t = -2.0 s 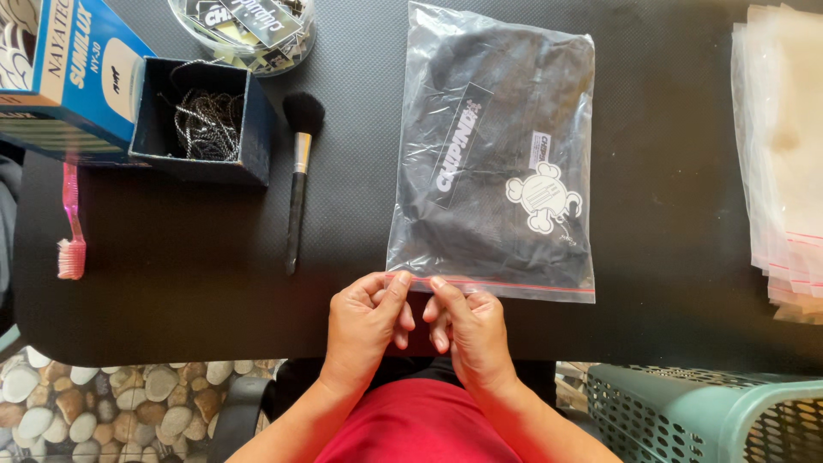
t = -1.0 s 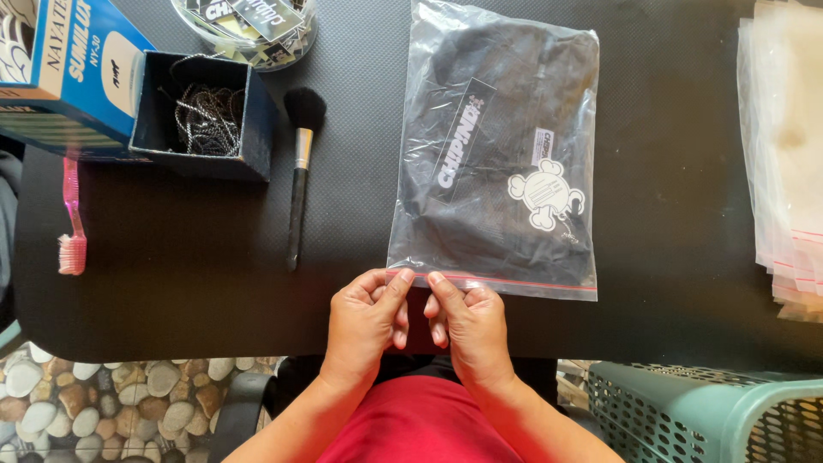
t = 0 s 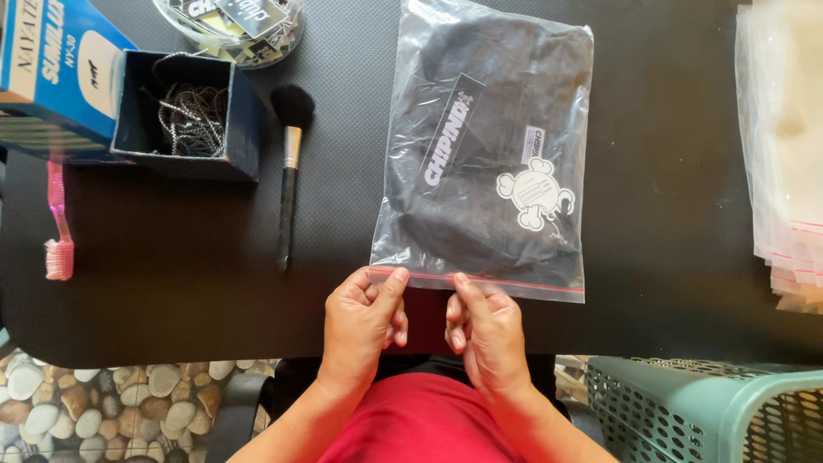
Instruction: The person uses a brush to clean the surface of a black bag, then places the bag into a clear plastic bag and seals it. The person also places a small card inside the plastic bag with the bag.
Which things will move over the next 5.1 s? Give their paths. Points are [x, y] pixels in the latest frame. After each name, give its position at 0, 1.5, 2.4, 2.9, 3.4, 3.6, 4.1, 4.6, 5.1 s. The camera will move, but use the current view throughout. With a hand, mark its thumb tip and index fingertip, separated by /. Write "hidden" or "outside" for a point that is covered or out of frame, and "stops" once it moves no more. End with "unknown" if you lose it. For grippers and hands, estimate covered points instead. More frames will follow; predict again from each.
left hand: [403, 273]/[406, 281] [440, 282]/[442, 306] [440, 279]/[442, 294] [434, 278]/[431, 302] [419, 276]/[428, 297] [419, 277]/[410, 314] [400, 287]/[406, 310] [458, 301]/[464, 291] [470, 299]/[473, 290]
right hand: [459, 277]/[451, 290] [459, 279]/[456, 317] [457, 280]/[453, 308] [471, 280]/[459, 307] [470, 281]/[459, 294] [474, 282]/[468, 301] [506, 288]/[470, 298] [476, 297]/[476, 282] [481, 294]/[477, 288]

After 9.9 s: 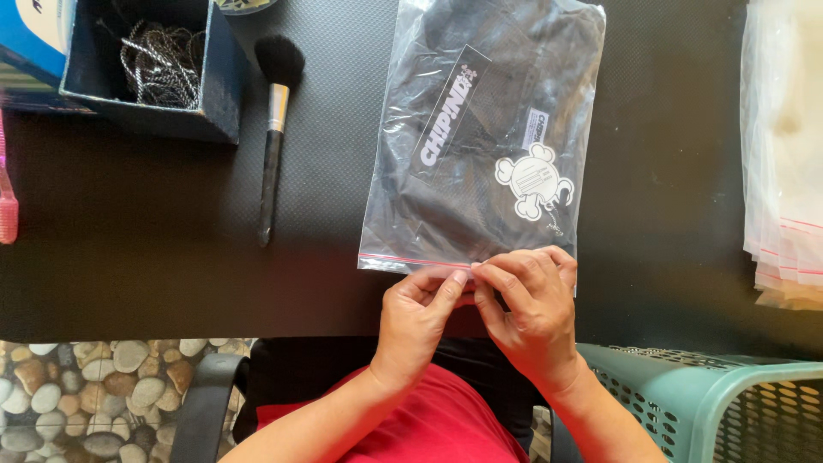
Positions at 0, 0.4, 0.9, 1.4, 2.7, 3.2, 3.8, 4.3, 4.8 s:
clear zip bag containing a black pouch and cards: [485, 134] [484, 134] [484, 135] [485, 135] [499, 72] stops
left hand: [464, 277]/[473, 275] [462, 277]/[472, 274] [461, 281]/[470, 273] [463, 269]/[465, 272] [417, 209]/[448, 187] [396, 198]/[399, 203] [434, 204]/[449, 190] [441, 206]/[443, 200] [441, 218]/[433, 209]
right hand: [479, 273]/[474, 269] [476, 276]/[470, 270] [479, 283]/[468, 270] [477, 295]/[472, 270] [519, 237]/[528, 208] [532, 235]/[542, 212] [501, 215]/[495, 206] [502, 217]/[488, 207] [502, 226]/[484, 213]

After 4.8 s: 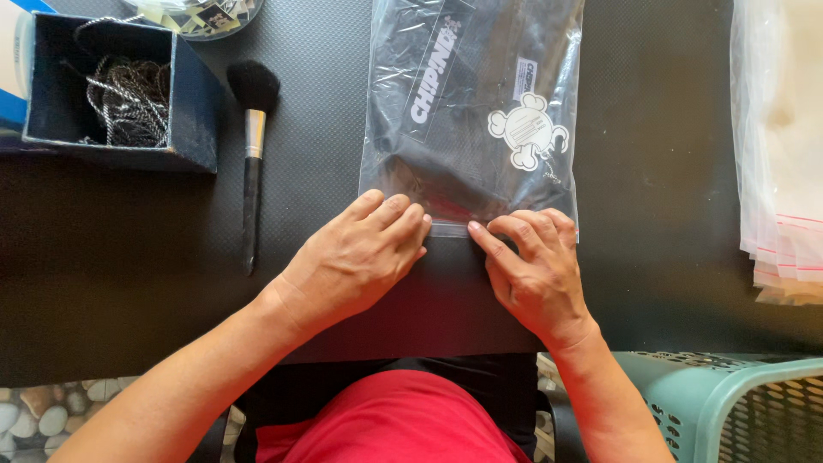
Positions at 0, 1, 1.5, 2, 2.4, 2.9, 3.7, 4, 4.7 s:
left hand: [427, 240]/[419, 231] [364, 225]/[368, 213] [357, 231]/[369, 227] [357, 237]/[366, 234] [360, 243]/[364, 242] [363, 243]/[372, 235] [392, 233]/[392, 230] [386, 235]/[394, 234] [384, 242]/[385, 244]
right hand: [491, 241]/[471, 230] [462, 240]/[441, 226] [436, 231]/[427, 220] [433, 233]/[423, 227] [430, 234]/[422, 229] [431, 236]/[423, 231] [430, 234]/[423, 226] [428, 236]/[423, 231] [429, 238]/[422, 233]

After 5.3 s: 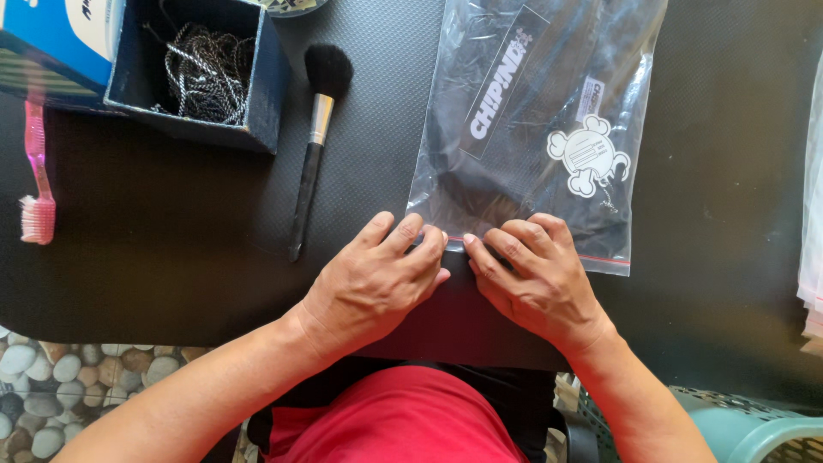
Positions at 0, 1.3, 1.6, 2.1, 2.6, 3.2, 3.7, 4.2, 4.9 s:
left hand: [445, 266]/[438, 253] [436, 271]/[421, 235] [438, 277]/[410, 241] [444, 281]/[427, 241] [441, 281]/[426, 234] [432, 280]/[421, 231] [428, 278]/[414, 228] [442, 251]/[452, 226] [491, 260]/[485, 254]
right hand: [475, 259]/[470, 244] [479, 258]/[460, 243] [479, 261]/[461, 244] [479, 262]/[461, 245] [478, 263]/[460, 244] [486, 264]/[465, 244] [500, 268]/[482, 246] [504, 260]/[512, 239] [523, 263]/[519, 246]

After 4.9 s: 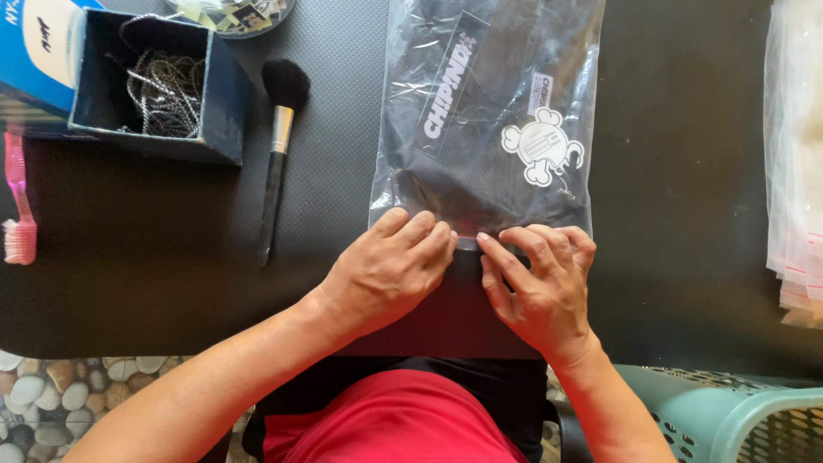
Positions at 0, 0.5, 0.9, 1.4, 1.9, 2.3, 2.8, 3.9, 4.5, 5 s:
left hand: [450, 251]/[446, 246] [457, 258]/[460, 240] [466, 267]/[459, 256] [469, 261]/[465, 240] [490, 260]/[492, 243] [488, 262]/[485, 255] [497, 267]/[493, 250] [503, 267]/[509, 243] [515, 268]/[519, 255] [520, 271]/[518, 260]
right hand: [486, 254]/[480, 237] [488, 258]/[477, 241] [493, 261]/[479, 241] [526, 260]/[529, 237] [531, 259]/[520, 242] [531, 265]/[517, 243] [528, 265]/[517, 246] [555, 265]/[552, 246] [554, 268]/[546, 246] [553, 272]/[540, 247]

